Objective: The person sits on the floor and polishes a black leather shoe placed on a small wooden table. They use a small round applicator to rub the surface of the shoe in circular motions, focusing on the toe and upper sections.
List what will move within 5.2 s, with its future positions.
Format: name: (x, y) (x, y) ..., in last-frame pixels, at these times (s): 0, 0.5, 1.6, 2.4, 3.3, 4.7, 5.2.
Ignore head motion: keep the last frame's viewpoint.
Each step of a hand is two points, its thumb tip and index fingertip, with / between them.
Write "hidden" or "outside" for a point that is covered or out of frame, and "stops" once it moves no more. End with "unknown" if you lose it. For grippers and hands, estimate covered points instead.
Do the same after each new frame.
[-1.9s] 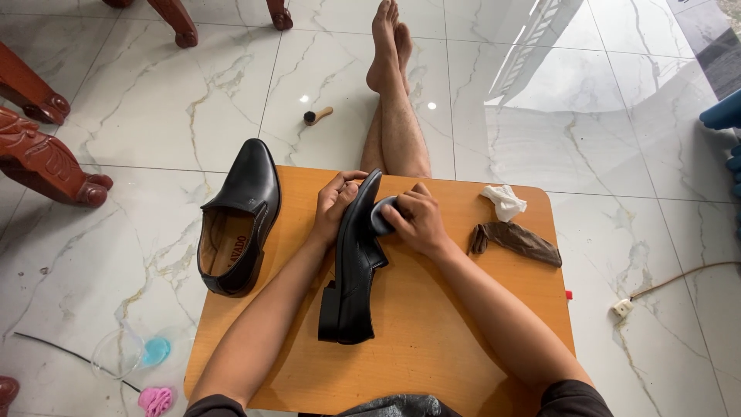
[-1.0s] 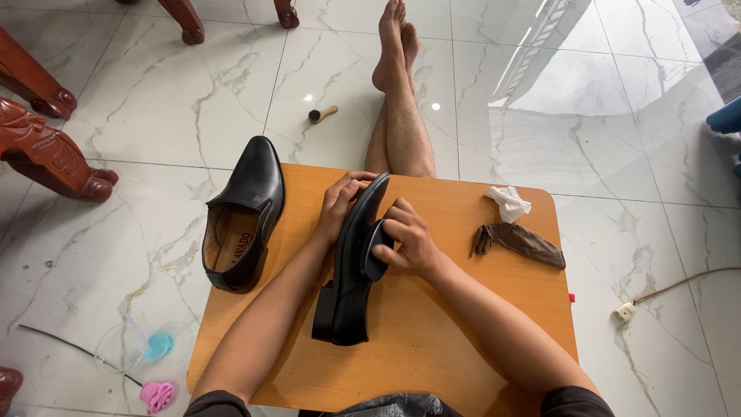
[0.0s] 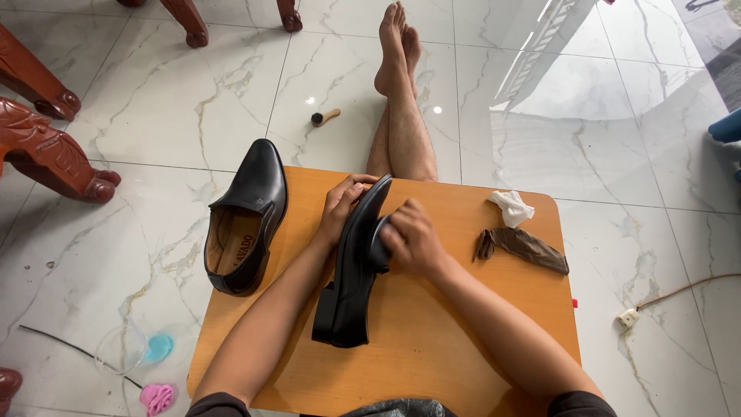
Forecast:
black leather loafer: (352, 264) (349, 266) (336, 270) stops
black oval polish applicator: (381, 241) (377, 251) (367, 251) (379, 233) (383, 230) (401, 208) (378, 240)
left hand: (358, 183)/(374, 179) (360, 187)/(375, 181) (361, 189)/(382, 186) (366, 192)/(385, 188) (360, 193)/(386, 191) (365, 200)/(386, 194) (362, 198)/(387, 192)
right hand: (377, 228)/(396, 239) (371, 251)/(392, 241) (360, 275)/(389, 249) (363, 261)/(398, 236) (370, 247)/(404, 233) (388, 221)/(423, 214) (364, 264)/(399, 242)

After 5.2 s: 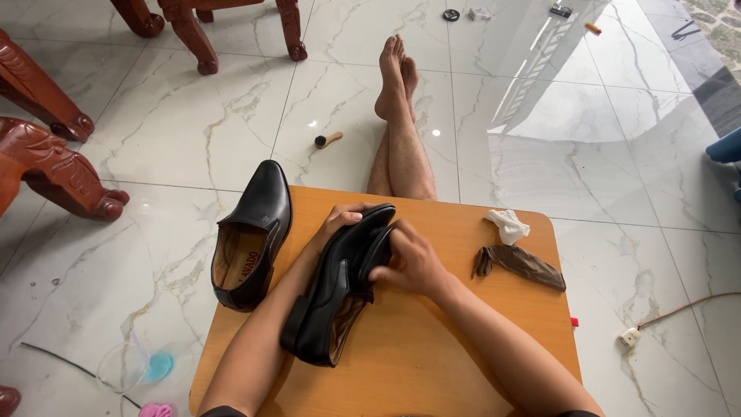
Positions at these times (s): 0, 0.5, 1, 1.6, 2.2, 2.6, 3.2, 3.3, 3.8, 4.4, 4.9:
black oval polish applicator: (375, 255) (369, 268) (380, 247) (360, 281) (382, 237) (381, 237) (362, 277) (373, 256) (382, 241) (359, 276) (363, 270)
left hand: (360, 215)/(384, 209) (349, 211)/(374, 202) (343, 210)/(365, 199) (348, 212)/(374, 201) (348, 213)/(370, 201) (350, 213)/(371, 203) (353, 220)/(381, 212) (351, 220)/(375, 210) (351, 219)/(376, 210) (357, 221)/(383, 213) (354, 224)/(377, 216)
right hand: (362, 278)/(396, 256) (364, 297)/(393, 262) (375, 269)/(405, 247) (352, 308)/(382, 272) (371, 255)/(404, 238) (369, 254)/(401, 240) (352, 303)/(383, 272) (361, 280)/(395, 256) (370, 258)/(405, 245) (346, 304)/(379, 272) (353, 296)/(384, 266)

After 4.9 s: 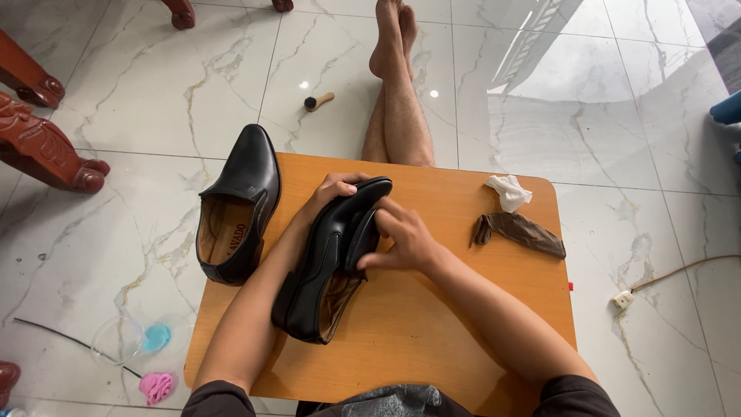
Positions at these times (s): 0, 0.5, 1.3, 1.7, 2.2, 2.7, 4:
right hand: (352, 267)/(384, 235) (355, 253)/(392, 225) (350, 262)/(383, 235) (350, 257)/(386, 231) (351, 266)/(387, 237) (353, 265)/(388, 237) (352, 251)/(389, 227)

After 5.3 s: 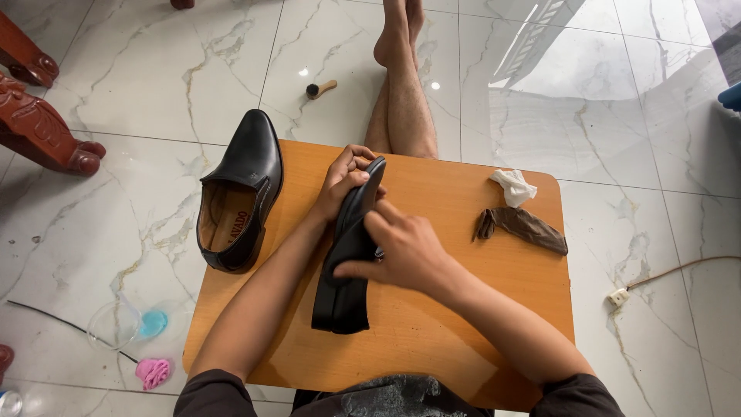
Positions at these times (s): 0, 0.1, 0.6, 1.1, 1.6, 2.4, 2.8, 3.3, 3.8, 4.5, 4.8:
black oval polish applicator: (354, 248) (340, 281) (330, 310) (330, 307) (324, 326) (339, 329) (337, 321) (359, 244) (360, 234) (380, 203) (382, 200)
right hand: (339, 273)/(377, 236) (327, 306)/(359, 264) (318, 333)/(350, 287) (318, 327)/(351, 283) (313, 342)/(341, 293) (333, 356)/(351, 301) (329, 345)/(354, 294) (349, 268)/(387, 238) (348, 253)/(392, 229) (377, 203)/(407, 213) (377, 203)/(406, 209)

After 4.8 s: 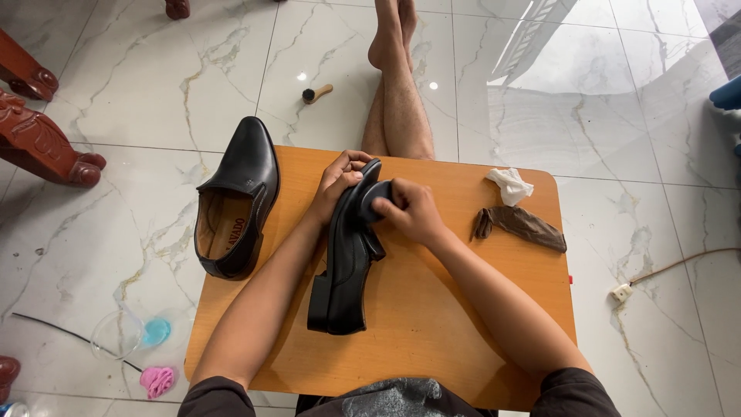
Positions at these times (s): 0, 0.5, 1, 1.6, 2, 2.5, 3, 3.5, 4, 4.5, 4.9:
black leather loafer: (346, 251) (342, 251) (339, 247) (341, 250) (342, 249) (340, 248) (341, 246) (340, 249) (354, 237) stops
black oval polish applicator: (377, 200) (378, 204) (387, 193) (396, 181) (388, 189) (397, 179) (397, 181) (399, 183) (388, 194) stops
left hand: (359, 173)/(369, 160) (356, 173)/(370, 158) (353, 173)/(376, 161) (365, 179)/(384, 173) (364, 177)/(381, 171) (366, 177)/(387, 170) (365, 173)/(386, 164) (373, 183)/(386, 168) (361, 187)/(367, 153) (353, 190)/(369, 153) (350, 194)/(372, 156)
right hand: (372, 203)/(402, 209) (368, 211)/(396, 163) (384, 192)/(396, 180) (396, 176)/(411, 180) (390, 184)/(399, 183) (394, 180)/(408, 173) (392, 182)/(408, 175) (396, 184)/(406, 177) (387, 197)/(396, 189) (393, 190)/(403, 183) (387, 194)/(400, 185)

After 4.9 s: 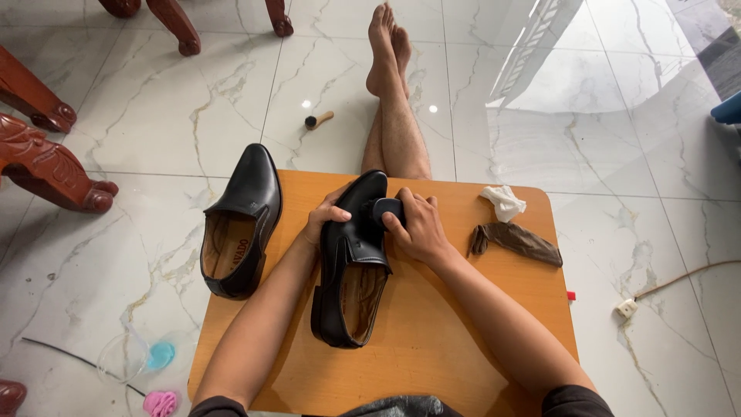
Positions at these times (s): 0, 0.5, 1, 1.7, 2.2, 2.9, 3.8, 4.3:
black leather loafer: (350, 259) (351, 259) (349, 258) (349, 258) (360, 245) (359, 245) (363, 260) (363, 261)
black oval polish applicator: (387, 213) (391, 205) (394, 206) (388, 212) (393, 211) (391, 216) (383, 222) (394, 200)
left hand: (347, 216)/(367, 179) (347, 216)/(370, 181) (350, 214)/(366, 181) (348, 215)/(370, 186) (348, 211)/(360, 169) (350, 208)/(361, 169) (358, 219)/(371, 175) (369, 214)/(376, 180)
right hand: (383, 215)/(396, 205) (388, 216)/(405, 206) (378, 229)/(404, 205) (371, 234)/(399, 218) (390, 215)/(407, 214) (385, 229)/(406, 220) (366, 246)/(402, 227) (379, 213)/(414, 208)

